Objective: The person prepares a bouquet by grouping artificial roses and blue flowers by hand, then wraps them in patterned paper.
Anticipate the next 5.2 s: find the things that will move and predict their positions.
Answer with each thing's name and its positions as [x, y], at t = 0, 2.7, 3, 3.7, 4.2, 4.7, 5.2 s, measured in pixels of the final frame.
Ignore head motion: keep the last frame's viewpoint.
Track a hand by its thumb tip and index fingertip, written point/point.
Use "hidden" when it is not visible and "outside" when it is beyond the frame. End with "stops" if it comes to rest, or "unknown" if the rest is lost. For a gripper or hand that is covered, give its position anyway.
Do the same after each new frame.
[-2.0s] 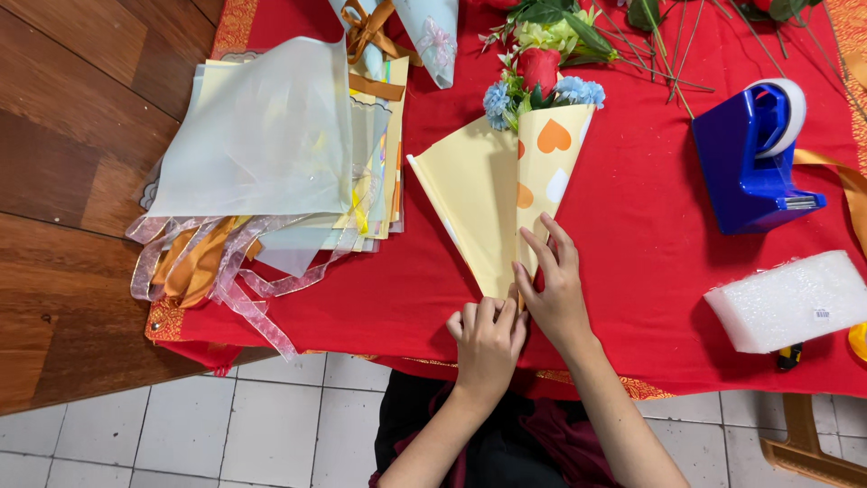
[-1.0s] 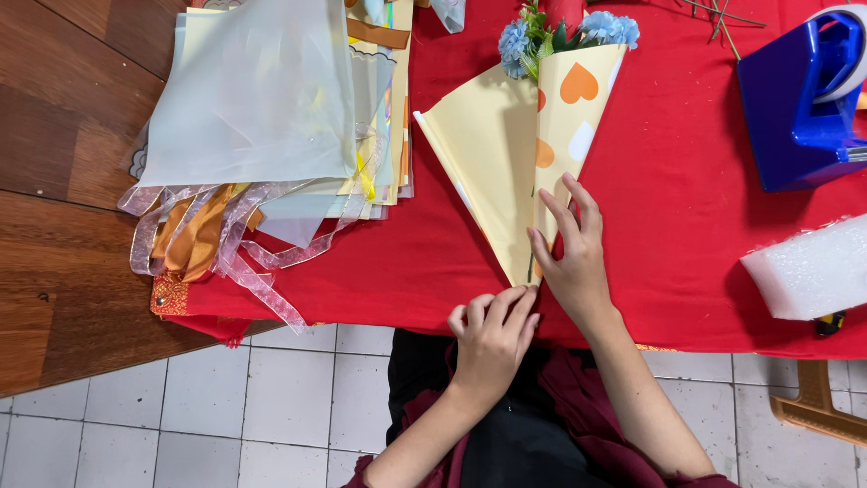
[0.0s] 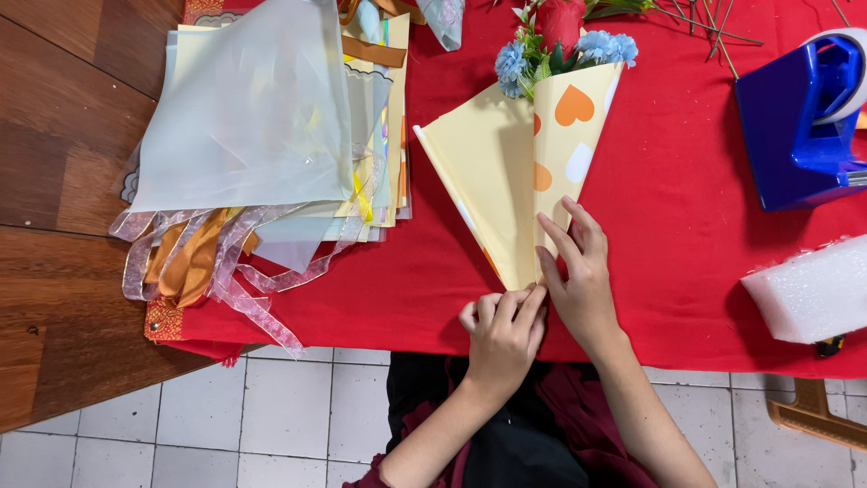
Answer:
left hand: [538, 308]/[541, 290] [541, 307]/[545, 286] [546, 308]/[537, 300] [541, 309]/[534, 295] [536, 344]/[537, 316] [536, 350]/[535, 319] [541, 314]/[529, 292]
right hand: [541, 248]/[542, 216] [853, 193]/[819, 205] [587, 281]/[581, 256] [538, 274]/[592, 222] [535, 274]/[580, 225] [550, 268]/[575, 225] [532, 266]/[567, 215]

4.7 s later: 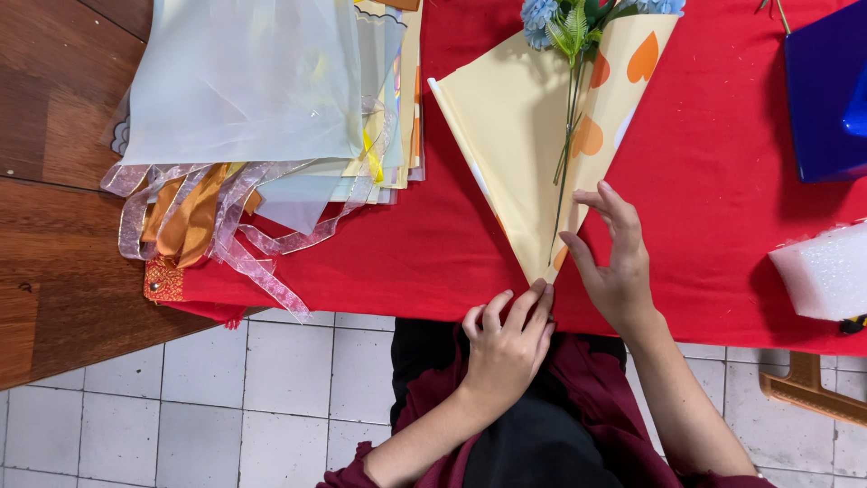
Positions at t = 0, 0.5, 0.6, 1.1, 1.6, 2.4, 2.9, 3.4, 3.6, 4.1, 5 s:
left hand: [548, 318]/[550, 287] [554, 282]/[543, 259] [556, 282]/[542, 266] [553, 283]/[543, 277] [552, 282]/[542, 274] [552, 283]/[540, 280] [553, 283]/[540, 279] [553, 285]/[541, 277] [558, 288]/[544, 275] [544, 198]/[545, 185] [589, 55]/[559, 50]
right hand: [569, 234]/[601, 188] [549, 232]/[593, 178] [551, 234]/[594, 178] [564, 243]/[562, 242] [557, 264]/[564, 263] [550, 262]/[564, 250] [549, 258]/[556, 261] [573, 247]/[563, 244] [588, 244]/[579, 231] [639, 133]/[661, 98] [630, 99]/[674, 58]

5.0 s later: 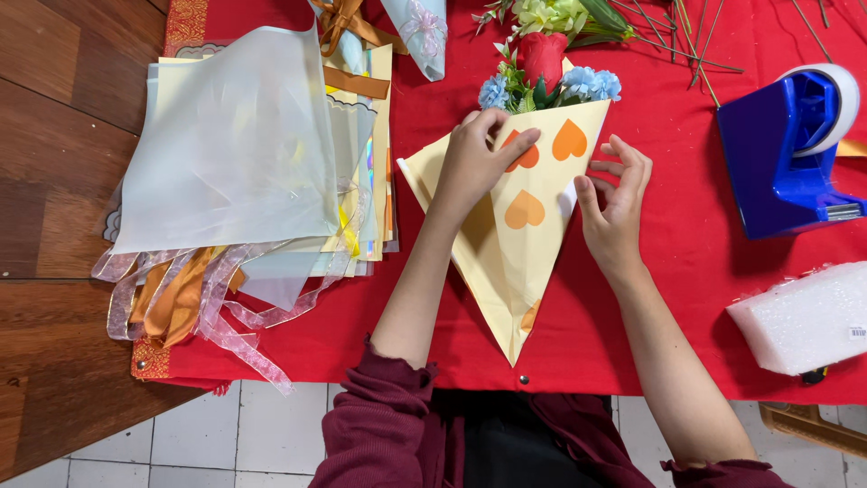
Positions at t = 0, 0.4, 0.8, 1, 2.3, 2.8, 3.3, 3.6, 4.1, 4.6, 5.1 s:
cream wrapping paper with orange hearts: [515, 213] [512, 214] [510, 214] [511, 215] [536, 192] [538, 193] [539, 194] [536, 197] [536, 191] [544, 191] [523, 205]
bunch of artificial red rose and blue flowers: [545, 84] [545, 84] [545, 84] [545, 84] [545, 84] [549, 75] [547, 76] [539, 71] [540, 62] [549, 78] [544, 85]
left hand: [538, 138]/[513, 131] [512, 151]/[483, 130] [447, 237]/[419, 220] [465, 269]/[420, 238] [519, 331]/[489, 291] [541, 337]/[534, 320] [539, 335]/[533, 317] [541, 334]/[535, 320] [539, 331]/[535, 322] [542, 333]/[532, 310] [528, 306]/[488, 288]
right hand: [578, 175]/[614, 138] [520, 219]/[538, 162] [519, 217]/[523, 177] [522, 219]/[526, 176] [556, 199]/[569, 210] [558, 191]/[572, 206] [551, 179]/[603, 138] [536, 98]/[542, 95] [501, 89]/[517, 70] [594, 177]/[606, 143] [545, 198]/[541, 164]

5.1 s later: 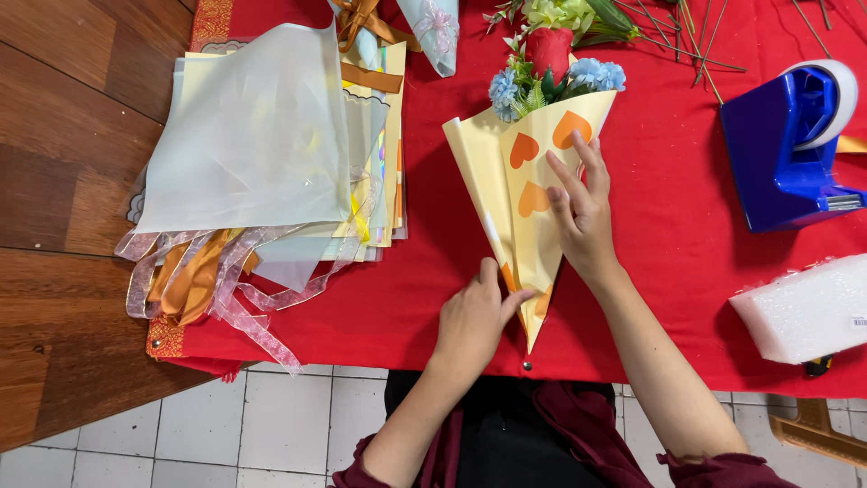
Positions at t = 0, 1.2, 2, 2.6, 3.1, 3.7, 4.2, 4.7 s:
cream wrapping paper with orange hearts: [530, 194] [546, 193] stops
left hand: [533, 292]/[494, 276] [548, 298]/[538, 287] [561, 300]/[564, 291] [562, 304]/[566, 294] [564, 309]/[566, 328] [568, 312]/[569, 327] [571, 310]/[570, 326] [572, 308]/[573, 312]
right hand: [551, 186]/[547, 154] [581, 171]/[591, 182] [579, 171]/[573, 162] [586, 175]/[586, 175] [588, 180]/[579, 197] [586, 188]/[574, 191] [586, 200]/[586, 209] [579, 198]/[607, 182]

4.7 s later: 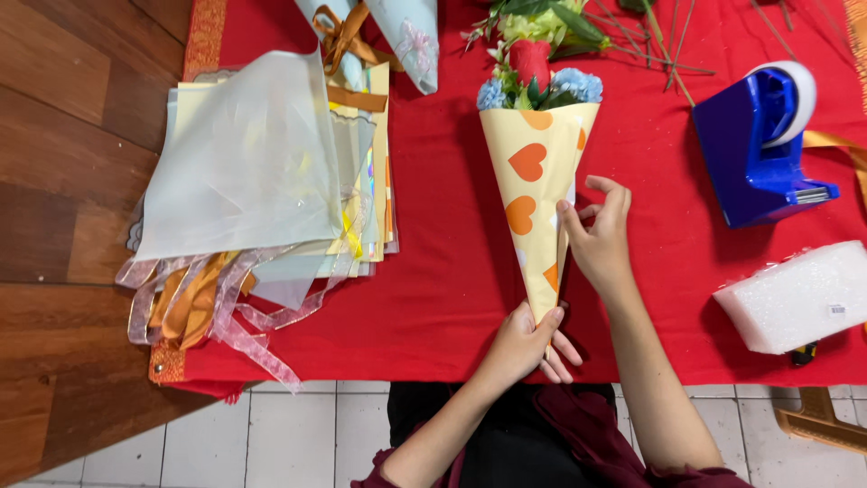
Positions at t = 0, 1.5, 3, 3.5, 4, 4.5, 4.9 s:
bunch of artificial red rose and blue flowers: [534, 85] [531, 83] [534, 83] [530, 79] [538, 62] stops
left hand: [563, 310]/[565, 315] [532, 294]/[550, 314] [537, 305]/[546, 313] [538, 317]/[524, 354] [557, 114]/[548, 87] [566, 140]/[548, 132] [559, 133]/[544, 125]
right hand: [563, 203]/[590, 186] [552, 227]/[547, 222] [557, 187]/[579, 159] [555, 183]/[582, 153] [555, 182]/[578, 160] [552, 184]/[583, 159] [639, 187]/[650, 176]

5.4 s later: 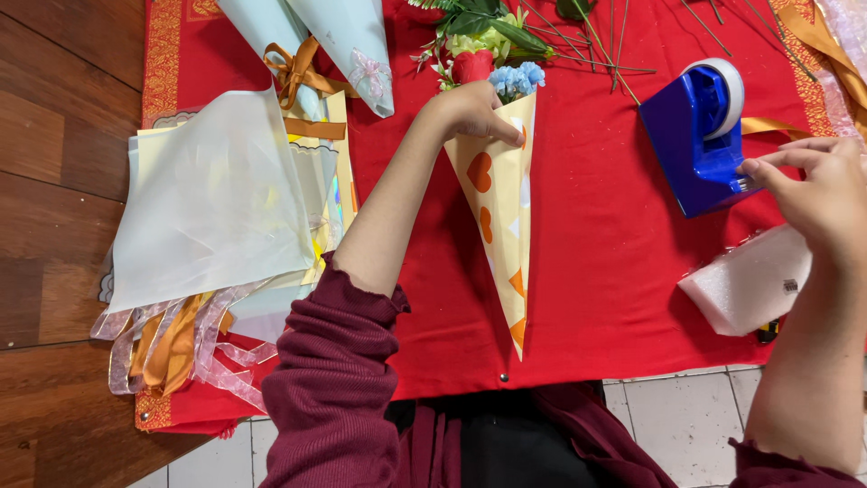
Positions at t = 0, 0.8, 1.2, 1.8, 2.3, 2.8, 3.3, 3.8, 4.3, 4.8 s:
bunch of artificial red rose and blue flowers: [488, 77] [483, 82] [484, 80] [483, 80] [481, 81] [482, 83] [482, 97] [486, 95] [479, 99] [476, 100]
left hand: [521, 144]/[495, 143] [512, 147]/[488, 144] [512, 148]/[491, 146] [521, 147]/[495, 145] [513, 148]/[500, 146] [508, 147]/[494, 144] [428, 146]/[427, 129] [477, 187]/[449, 161] [515, 308]/[474, 268] [514, 340]/[475, 295]
right hand: [746, 159]/[754, 161] [747, 203]/[751, 198] [750, 202]/[753, 203] [557, 166]/[569, 132] [514, 153]/[537, 118] [528, 170]/[566, 123] [565, 191]/[572, 170] [527, 181]/[537, 149] [519, 303]/[524, 263] [515, 317]/[531, 272]

